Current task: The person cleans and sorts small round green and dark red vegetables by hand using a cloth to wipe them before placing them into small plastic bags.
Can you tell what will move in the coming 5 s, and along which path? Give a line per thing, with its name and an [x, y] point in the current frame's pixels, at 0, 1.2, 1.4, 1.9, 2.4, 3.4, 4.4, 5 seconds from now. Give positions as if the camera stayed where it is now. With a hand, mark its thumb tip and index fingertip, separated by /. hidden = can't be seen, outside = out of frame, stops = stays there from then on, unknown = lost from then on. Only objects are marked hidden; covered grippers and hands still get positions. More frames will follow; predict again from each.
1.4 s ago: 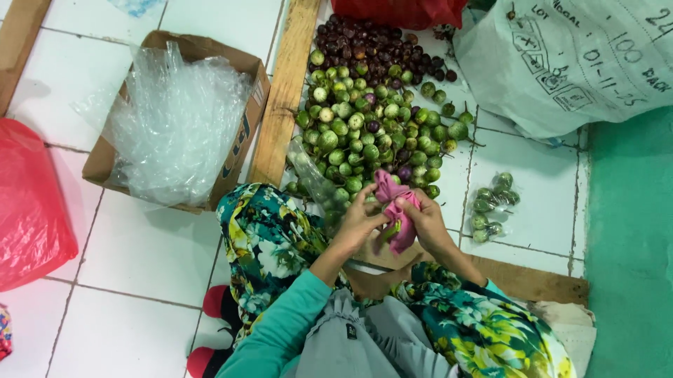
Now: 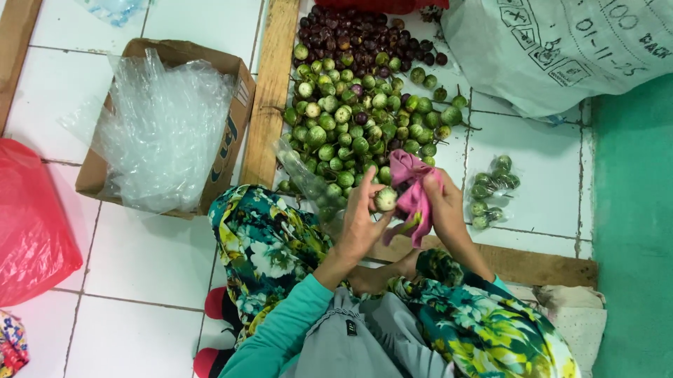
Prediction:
pink cloth: [414, 194] [386, 187] [378, 190] [381, 196] [391, 224] [377, 244] stops
pale green round eggplant: [386, 198] [369, 203] [367, 203] hidden hidden [360, 207] [350, 152] hidden
small clear plastic bag: [307, 184] [307, 184] [307, 184] [307, 184] [307, 184] [307, 184] [338, 197] [338, 202]
left hand: [394, 216]/[372, 170] [393, 212]/[365, 172] [388, 209]/[351, 174] [369, 201]/[380, 197] [383, 204]/[399, 212] [349, 195]/[363, 205] [342, 183]/[347, 178] [342, 195]/[343, 189]
right hand: [427, 179]/[417, 172] [388, 204]/[389, 181] [379, 200]/[380, 187] [387, 219]/[371, 202] [394, 207]/[395, 199] [379, 217]/[374, 194] [372, 139]/[361, 141] [360, 177]/[362, 168]

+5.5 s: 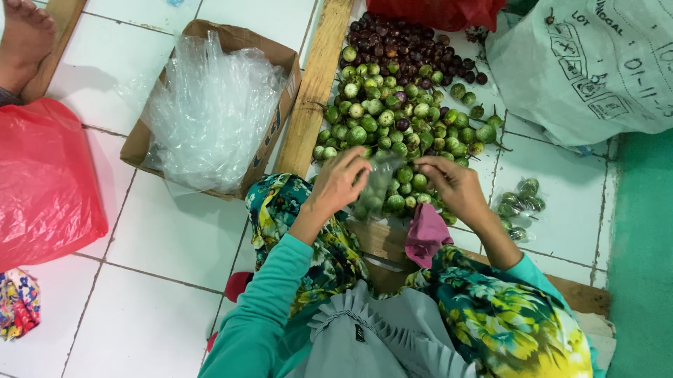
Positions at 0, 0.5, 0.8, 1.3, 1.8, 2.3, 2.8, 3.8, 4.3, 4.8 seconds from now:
pink cloth: [427, 235] [416, 251] [428, 244] [508, 190] [463, 187] [468, 194] [473, 187] [470, 201] [480, 200] [466, 245]
small clear plastic bag: [376, 184] [423, 171] stops
small green round eggplant: hidden hidden hidden [419, 189] [419, 204] [427, 197] hidden hidden [432, 200] [428, 208]
left hand: [367, 179]/[366, 174] [413, 228]/[427, 213] [394, 188]/[407, 166] [422, 196]/[421, 177] [433, 212]/[428, 188] [430, 204]/[433, 190] [443, 208]/[439, 187] [441, 214]/[438, 192] [441, 208]/[438, 200] [424, 199]/[432, 211]
right hand: [421, 173]/[414, 163] [414, 247]/[412, 226] [430, 239]/[420, 224] [512, 199]/[515, 177] [449, 187]/[443, 179] [451, 201]/[446, 187] [441, 204]/[443, 184] [444, 211]/[448, 192] [459, 209]/[453, 194] [468, 227]/[466, 221]

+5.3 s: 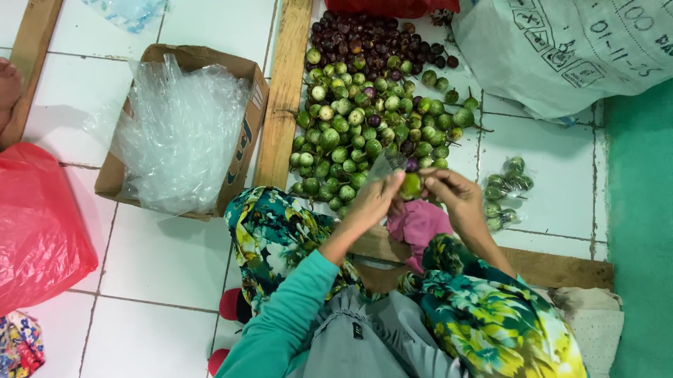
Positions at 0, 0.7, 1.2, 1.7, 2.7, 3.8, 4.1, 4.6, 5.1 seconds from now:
small clear plastic bag: [381, 176] [358, 194] [328, 198] [291, 199] [301, 207] [327, 201] [310, 207] [290, 209] [299, 206]
left hand: [400, 176]/[404, 189] [371, 169]/[376, 167] [340, 173]/[341, 171] [365, 203]/[355, 154] [398, 216]/[404, 207] [372, 214]/[376, 223] [373, 211]/[377, 218] [365, 204]/[371, 215] [369, 210]/[377, 219]
right hand: [428, 184]/[423, 174] [381, 171]/[377, 162] [362, 187]/[363, 189] [367, 178]/[366, 170] [372, 170]/[370, 160] [399, 149]/[402, 116] [386, 162]/[382, 154] [375, 175]/[372, 172] [371, 185]/[364, 146]

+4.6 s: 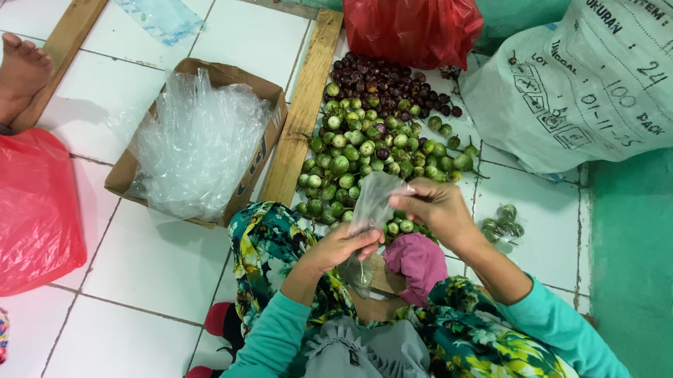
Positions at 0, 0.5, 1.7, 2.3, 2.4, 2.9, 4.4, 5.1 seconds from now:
small clear plastic bag: [368, 226] [374, 225] [351, 243] [348, 256] [350, 257] [372, 232] [375, 225] [380, 225]
left hand: [376, 231]/[380, 242] [379, 238]/[384, 248] [367, 240]/[362, 248] [368, 249]/[359, 259] [362, 243]/[359, 255] [377, 227]/[377, 191] [362, 207]/[365, 211] [373, 215]/[377, 215]
right hand: [393, 205]/[388, 201] [388, 213]/[383, 176] [419, 211]/[408, 209] [384, 245]/[370, 232] [377, 253]/[380, 247] [382, 214]/[386, 215] [381, 230]/[373, 198] [387, 218]/[384, 204]

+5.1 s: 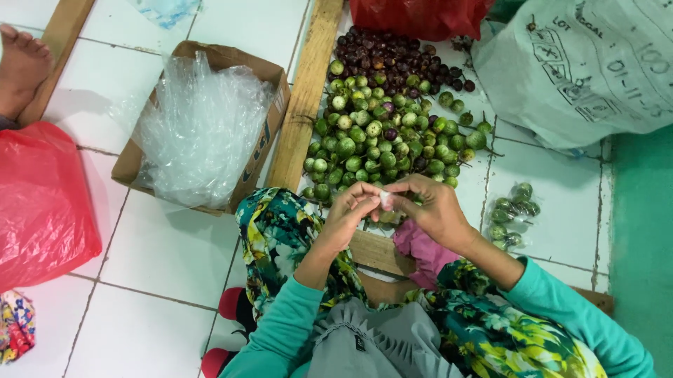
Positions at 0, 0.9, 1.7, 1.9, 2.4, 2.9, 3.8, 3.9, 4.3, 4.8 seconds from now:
pink cloth: [423, 252] [423, 252] [423, 252] [423, 252] [423, 252] [423, 252] [420, 249] [409, 249] [395, 251] [458, 220]
small clear plastic bag: [386, 208] [481, 216] [550, 255] [531, 253] stops
left hand: [377, 199]/[382, 198] [482, 224]/[497, 203] [492, 248]/[506, 232] [466, 227]/[478, 212] [326, 176]/[333, 169] [243, 150]/[237, 145] [362, 224]/[363, 216] [360, 202]/[364, 194] [403, 198]/[403, 179] [431, 212]/[421, 172]
right hand: [391, 202]/[388, 187] [502, 210]/[505, 202] [531, 237]/[548, 224] [495, 206]/[505, 194] [352, 188]/[342, 169] [293, 152]/[276, 138] [402, 237]/[400, 221] [408, 243]/[414, 225] [408, 253]/[411, 239] [486, 226]/[486, 213]

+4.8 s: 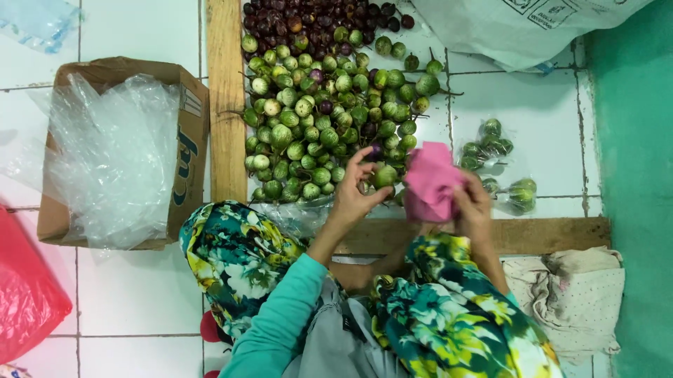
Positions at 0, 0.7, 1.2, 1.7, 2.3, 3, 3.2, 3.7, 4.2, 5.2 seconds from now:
pink cloth: [432, 183] [375, 180] [382, 176] [379, 191] [412, 185] [422, 174] [379, 192] [390, 186] [414, 213] [399, 229]
green round eggplant: [386, 176] [375, 185] [368, 190] [376, 195] [384, 200] [385, 195] stops
left hand: [391, 191]/[371, 150] [378, 197]/[360, 159] [386, 199]/[367, 166] [388, 212]/[360, 162] [388, 203]/[381, 186] [393, 202]/[380, 187] [386, 201]/[380, 186] [395, 208]/[376, 165] [395, 203]/[371, 165] [361, 214]/[365, 208]
right hand: [456, 188]/[453, 173] [374, 184]/[379, 170] [387, 179]/[384, 176] [382, 192]/[379, 190] [421, 174]/[413, 174] [437, 170]/[421, 172] [383, 195]/[385, 180] [393, 187]/[394, 190] [427, 215]/[427, 203] [400, 201]/[396, 180]

